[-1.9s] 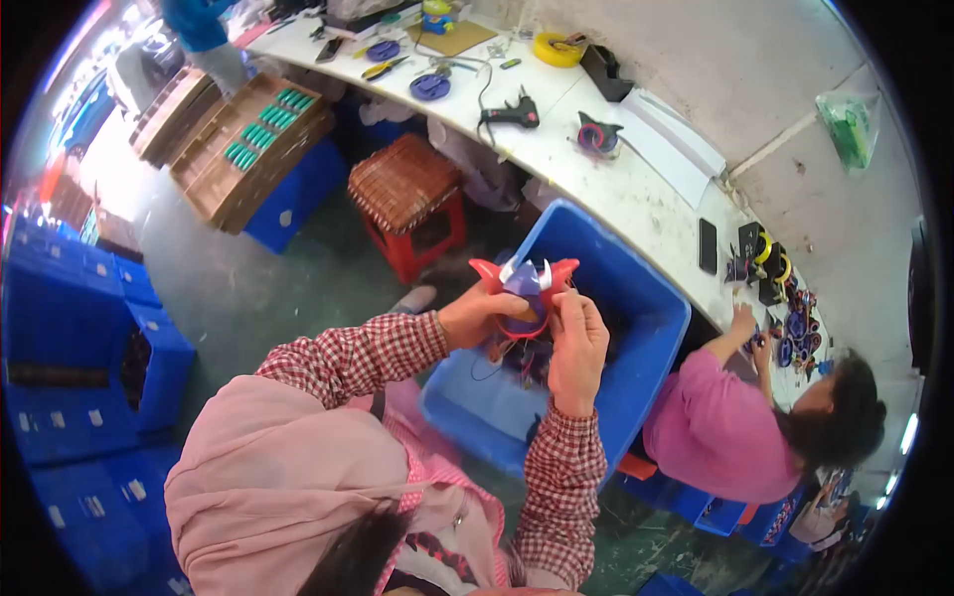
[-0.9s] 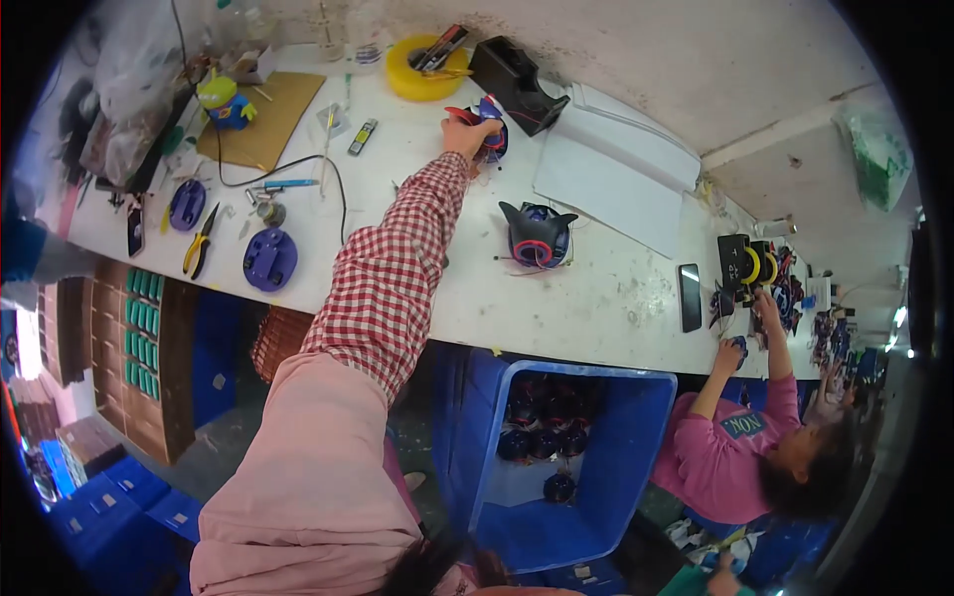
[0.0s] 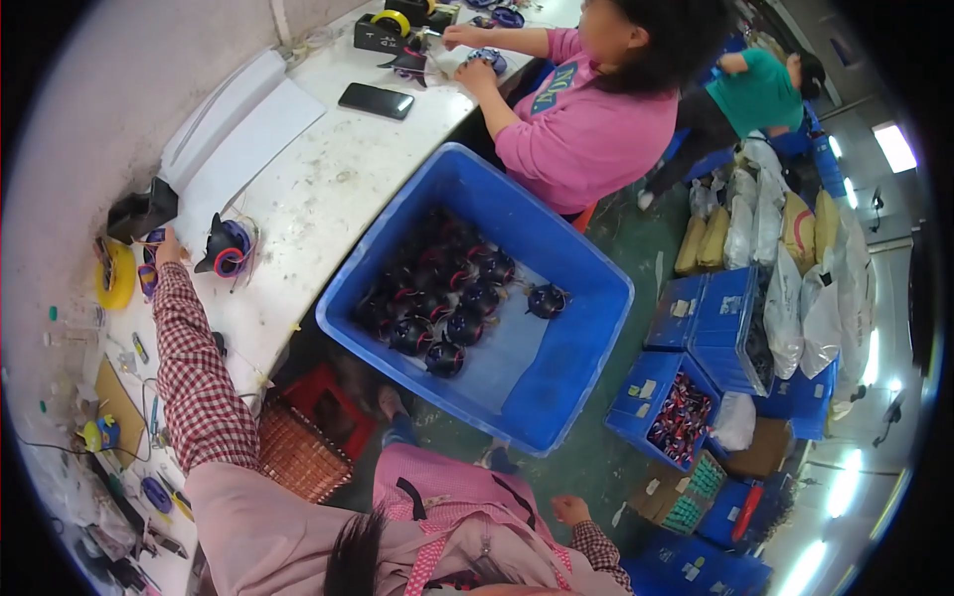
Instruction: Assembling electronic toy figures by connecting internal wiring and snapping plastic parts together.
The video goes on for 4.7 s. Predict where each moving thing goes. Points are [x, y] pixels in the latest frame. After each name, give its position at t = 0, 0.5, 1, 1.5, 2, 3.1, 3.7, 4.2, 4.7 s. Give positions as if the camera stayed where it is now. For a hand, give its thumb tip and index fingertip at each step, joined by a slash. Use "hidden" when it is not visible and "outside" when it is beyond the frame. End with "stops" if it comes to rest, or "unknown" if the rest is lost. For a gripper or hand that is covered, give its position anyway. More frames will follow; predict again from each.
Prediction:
purple horned toy head with red collar: [153, 265] [212, 276] [212, 276] hidden hidden hidden hidden hidden hidden
left hand: [173, 224]/[177, 243] [527, 240]/[516, 230] [653, 391]/[648, 388] [698, 266]/[694, 268] [675, 172]/[672, 175] [663, 96]/[660, 99] [576, 19]/[569, 16] [562, 21]/[547, 15] [560, 24]/[548, 15]
right hand: [553, 503]/[556, 505] [596, 453]/[596, 445] [622, 419]/[619, 427] [654, 381]/[654, 381] [705, 227]/[707, 234] [675, 86]/[678, 89] [616, 18]/[614, 19] [579, 14]/[571, 5] [579, 15]/[570, 6]

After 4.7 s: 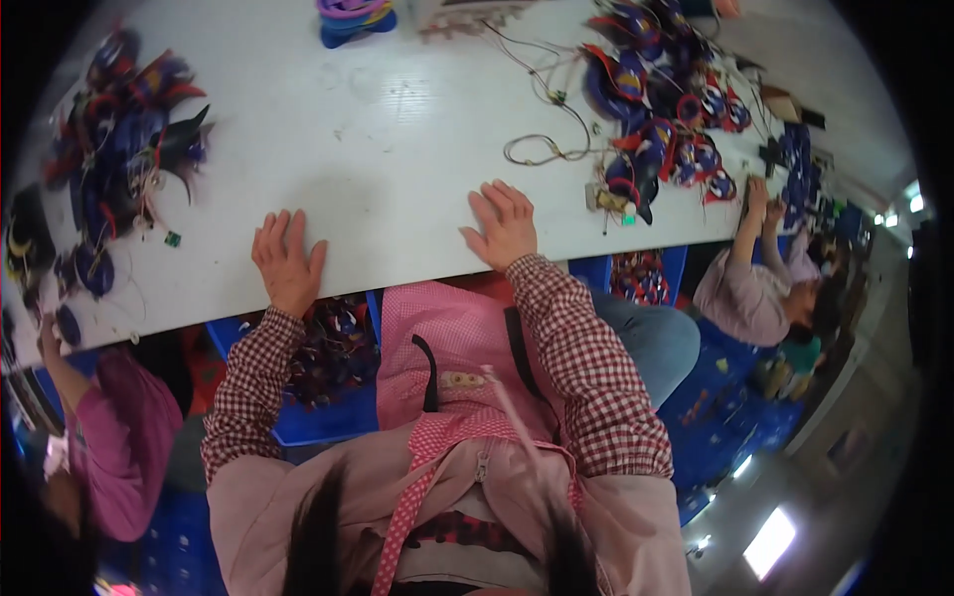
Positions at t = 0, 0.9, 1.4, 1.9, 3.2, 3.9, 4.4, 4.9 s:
purple horned toy head with red collar: [626, 77] [626, 77] [626, 77] [626, 77] [677, 55] [586, 461] [368, 317] [295, 147]
round purple toy base: [604, 95] [604, 95] [604, 95] [604, 95] [672, 84] [758, 189] [588, 264] [538, 217]
small tan switch board with wires: hidden hidden hidden hidden hidden [605, 434] [419, 373] [393, 368]
left hand: [319, 244]/[300, 212] [315, 245]/[289, 207] [300, 265]/[268, 225] [484, 182]/[486, 147] [701, 65]/[653, 2] [672, 511]/outside [405, 299]/[304, 283] [327, 148]/[257, 144]
right hand: [469, 227]/[475, 194] [541, 302]/[542, 307] [673, 373]/[672, 370] [571, 283]/[568, 282] [680, 108]/[683, 98] [774, 214]/[775, 207] [586, 272]/[598, 280] [524, 233]/[531, 234]

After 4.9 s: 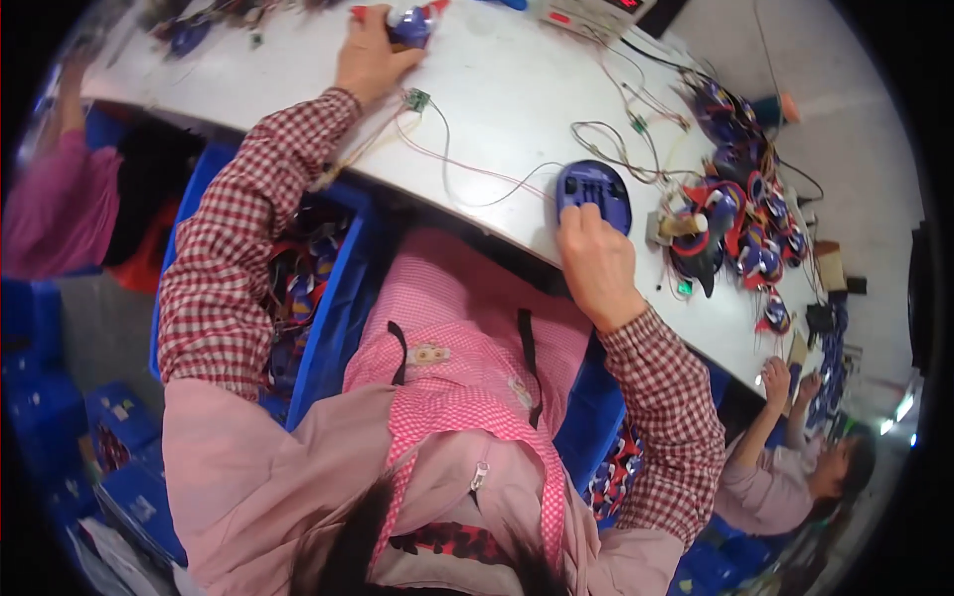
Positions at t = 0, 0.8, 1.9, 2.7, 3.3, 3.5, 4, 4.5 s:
purple horned toy head with red collar: [408, 22] [406, 55] stops
round purple toy base: [593, 198] [602, 194] [541, 212] [568, 184] [566, 181] [561, 178] [568, 186] [568, 186]
wired battery test plug with handle: [678, 226] [676, 228] [700, 183] [595, 174] [581, 188] stops
small tan switch board with wires: [324, 179] [324, 179] [324, 179] [324, 179] [324, 179] [324, 179] [338, 189] [348, 197]
left hand: [425, 52]/[385, 9] [532, 145]/[532, 105] [548, 181]/[553, 163] [552, 152]/[542, 138] [552, 147]/[538, 145] [549, 145]/[536, 143] [484, 109]/[484, 98] [357, 202]/[354, 174]
right hand: [568, 229]/[577, 230] [678, 218]/[678, 216] [741, 166]/[723, 170] [591, 169]/[604, 162] [576, 187]/[585, 177] [572, 178]/[585, 172] [585, 168]/[593, 165] [407, 256]/[414, 227]

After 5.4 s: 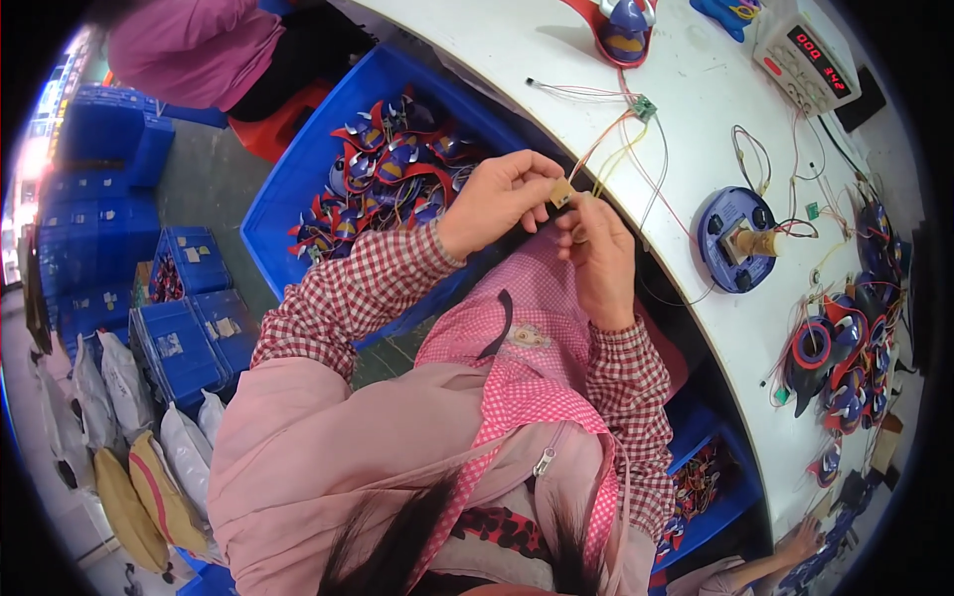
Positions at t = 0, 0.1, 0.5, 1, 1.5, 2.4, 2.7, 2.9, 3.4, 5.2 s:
small tan switch board with wires: [560, 192] [571, 199] [567, 218] [566, 215] [582, 214] [572, 215] stops
left hand: [551, 184]/[560, 183] [559, 193]/[565, 187] [639, 111]/[643, 98] [641, 122]/[632, 108] [579, 220]/[571, 219] [568, 208]/[559, 213] stops
right hand: [591, 201]/[570, 202] [584, 201]/[565, 206] [582, 212]/[564, 221] [581, 210]/[566, 221] [595, 214]/[580, 228] [577, 231]/[583, 227] stops

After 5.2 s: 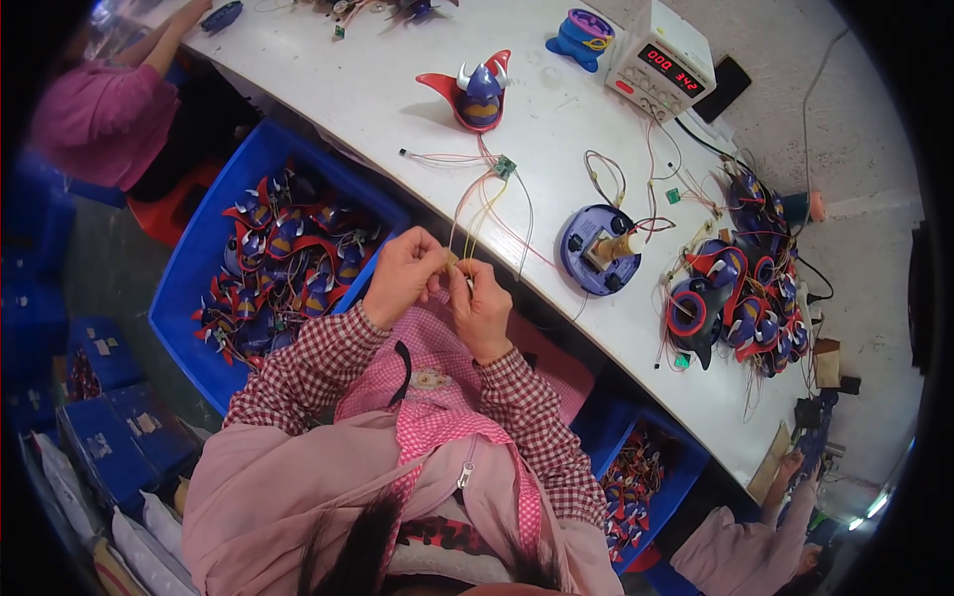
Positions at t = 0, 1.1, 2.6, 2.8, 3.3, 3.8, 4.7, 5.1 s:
purple horned toy head with red collar: [479, 97] [479, 97] [576, 178] [588, 230] [256, 226] [204, 287] hidden hidden
round purple toy base: [599, 250] [613, 250] [594, 261] [598, 273] [325, 263] hidden hidden hidden
wired battery test plug with handle: [611, 249] [628, 255] [686, 237] stops
small tan switch board with wires: [450, 259] [409, 239] [489, 249] hidden hidden hidden hidden hidden
left hand: [445, 251]/[439, 258] [601, 294]/[612, 210] [571, 203]/[575, 177] [586, 264]/[577, 235] [288, 264]/[284, 185] [214, 281]/[218, 274] [537, 359]/[569, 318] [672, 341]/[717, 300]
right hand: [455, 269]/[461, 265] [612, 239]/[620, 241] [611, 232]/[618, 230] [620, 244]/[627, 227] [402, 230]/[394, 177] [378, 319]/[379, 300] [746, 351]/[740, 346] [710, 316]/[705, 321]

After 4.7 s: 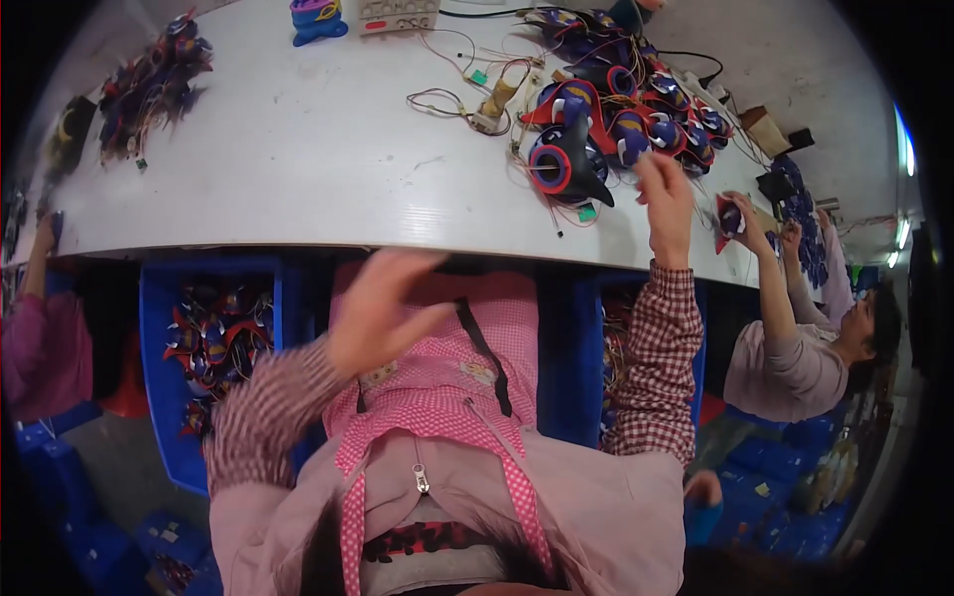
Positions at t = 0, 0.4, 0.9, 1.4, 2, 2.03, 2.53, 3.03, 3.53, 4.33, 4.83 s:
wired battery test plug with handle: [493, 107] [493, 107] [493, 107] [493, 107] [493, 107] [493, 107] [493, 107] [493, 107] [517, 88] [473, 167] [474, 159]
purple horned toy head with red collar: [565, 164] [577, 167] [556, 111] [523, 121] [328, 138] [290, 149] [256, 165] [296, 112] [285, 120] stops
round purple toy base: [587, 167] [593, 165] [600, 173] [666, 184] [613, 189] [606, 191] [476, 172] stops
left hand: [429, 304]/[423, 252] [567, 200]/[584, 135] [574, 159]/[566, 91] [518, 119]/[546, 97] [308, 171]/[359, 73] [262, 184]/[313, 75] [269, 185]/[263, 155] [302, 131]/[291, 124] [353, 151]/[333, 125] [443, 150]/[435, 145] [441, 147]/[434, 142]
right hand: [645, 162]/[639, 161] [596, 154]/[597, 161] [636, 166]/[628, 171] [700, 194]/[688, 192] [664, 201]/[653, 200] [654, 202]/[642, 203] [514, 184]/[508, 189] [527, 110]/[542, 100] [510, 82]/[514, 85] [466, 175]/[475, 161] [464, 158]/[478, 150]

